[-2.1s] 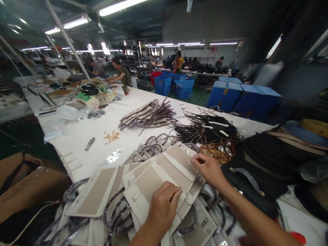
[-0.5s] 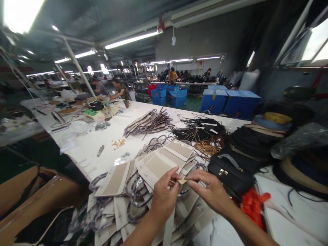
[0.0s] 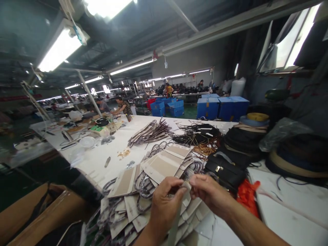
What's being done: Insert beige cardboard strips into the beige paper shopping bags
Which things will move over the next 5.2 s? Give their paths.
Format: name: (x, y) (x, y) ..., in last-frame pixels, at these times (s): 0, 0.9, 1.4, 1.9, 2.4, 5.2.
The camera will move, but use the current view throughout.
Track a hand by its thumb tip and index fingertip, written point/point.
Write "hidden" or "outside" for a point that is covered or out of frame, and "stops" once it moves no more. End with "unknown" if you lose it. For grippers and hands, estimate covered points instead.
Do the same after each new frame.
long cream tape strip: (177, 219) outside outside outside (192, 236) (189, 183)
left hand: (183, 189)/(184, 185) (204, 224)/(204, 219) (203, 221)/(204, 224) (200, 219)/(200, 214) (193, 213)/(187, 191) (190, 173)/(187, 170)
right hand: (190, 182)/(191, 190) (207, 218)/(205, 221) (213, 216)/(213, 227) (207, 239)/(200, 235) (197, 206)/(198, 206) (249, 194)/(248, 190)

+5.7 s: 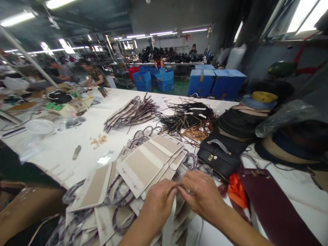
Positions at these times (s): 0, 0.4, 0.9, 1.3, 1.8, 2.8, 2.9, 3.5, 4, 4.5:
long cream tape strip: (170, 222) (164, 194) (162, 176) (161, 183) (161, 197) (162, 177) (162, 177) (163, 189) (167, 194) (163, 185)
left hand: (175, 190)/(181, 190) (167, 170)/(172, 172) (161, 165)/(164, 166) (160, 166)/(163, 162) (162, 171)/(166, 163) (163, 167)/(164, 169) (163, 167)/(165, 169) (164, 163)/(159, 157) (169, 172)/(168, 172) (164, 165)/(166, 169)
right hand: (180, 186)/(180, 189) (180, 150)/(180, 154) (176, 142)/(177, 143) (177, 140)/(179, 139) (164, 169)/(161, 163) (168, 138)/(169, 140) (168, 139)/(168, 138) (164, 161)/(162, 156) (166, 163)/(163, 162) (166, 161)/(167, 164)

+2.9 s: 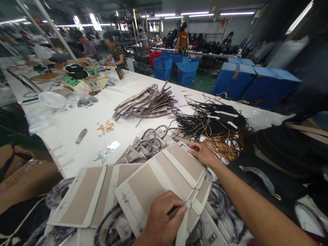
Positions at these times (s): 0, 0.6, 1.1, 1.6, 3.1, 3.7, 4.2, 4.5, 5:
long cream tape strip: (182, 231) outside outside outside outside outside outside outside outside
beige bag panel with cream stripes: (161, 181) (161, 181) (161, 181) (161, 181) (162, 204) (161, 242) stops
left hand: (184, 208)/(186, 214) (191, 215)/(179, 186) outside/(199, 239) (189, 213)/(191, 221) (185, 243)/outside outside outside/(202, 234) (216, 245)/(214, 228) (204, 218)/(207, 228)
right hand: (190, 151)/(188, 149) (192, 210)/(185, 192) (202, 229)/(193, 215) (195, 208)/(194, 213) (200, 161)/(196, 157) (226, 242)/(217, 218) (223, 242)/(214, 237) (227, 238)/(216, 218) (216, 213)/(216, 219)

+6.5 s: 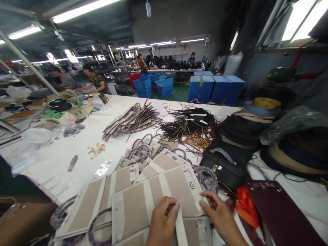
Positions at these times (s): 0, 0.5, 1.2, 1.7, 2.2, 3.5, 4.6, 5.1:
long cream tape strip: (180, 227) outside outside outside outside outside (182, 236) outside
beige bag panel with cream stripes: (156, 200) (160, 209) (160, 209) (160, 209) (160, 209) (160, 209) (164, 215) (163, 214)
left hand: (179, 203)/(179, 209) (187, 213)/(187, 210) (196, 224)/(198, 229) (200, 230)/(203, 237) (191, 207)/(192, 213) (194, 217)/(197, 223) (186, 198)/(184, 206) (187, 201)/(183, 216)
right hand: (202, 201)/(201, 196) (217, 212)/(213, 208) (203, 221)/(206, 225) (200, 194)/(200, 199) (197, 185)/(200, 174) (199, 214)/(199, 219) (192, 171)/(194, 169) (193, 214)/(188, 205)

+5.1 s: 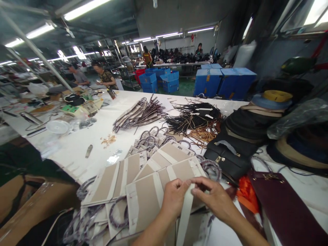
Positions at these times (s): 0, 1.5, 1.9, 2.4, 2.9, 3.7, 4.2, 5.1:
long cream tape strip: (185, 215) (185, 195) (183, 197) (183, 206) (184, 203) (185, 191) (181, 185) (184, 203)
left hand: (189, 179)/(185, 192) (185, 179)/(184, 185) (185, 178)/(181, 186) (188, 180)/(183, 188) (188, 180)/(189, 180) (183, 177)/(183, 182) (180, 170)/(180, 177) (187, 188)/(187, 188)
right hand: (193, 189)/(189, 183) (187, 152)/(188, 154) (193, 145)/(192, 147) (186, 173)/(186, 173) (191, 171)/(190, 170) (180, 144)/(182, 147) (179, 145)/(179, 145) (188, 177)/(182, 175)

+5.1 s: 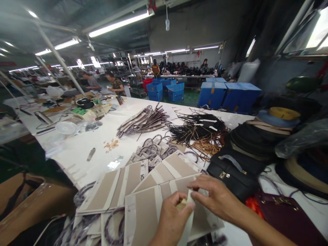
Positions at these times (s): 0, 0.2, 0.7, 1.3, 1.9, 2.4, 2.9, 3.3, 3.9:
long cream tape strip: (188, 222) (186, 224) (189, 213) (182, 203) (179, 227) outside outside outside (123, 243)
beige bag panel with cream stripes: (167, 172) (167, 172) (167, 172) (167, 172) (176, 182) (173, 181) stops
left hand: (191, 205)/(191, 205) (187, 204)/(187, 208) (186, 198)/(188, 203) (181, 189)/(182, 194) (179, 208)/(180, 212) (158, 233)/(157, 245) (141, 227)/(144, 232) (124, 216)/(124, 228) (128, 212)/(125, 218)
right hand: (193, 193)/(187, 190) (190, 197)/(184, 193) (185, 165)/(185, 169) (177, 153)/(179, 149) (192, 163)/(192, 155) (158, 240)/(157, 233) (142, 222)/(143, 224) (128, 208)/(130, 214) (127, 200)/(125, 197)

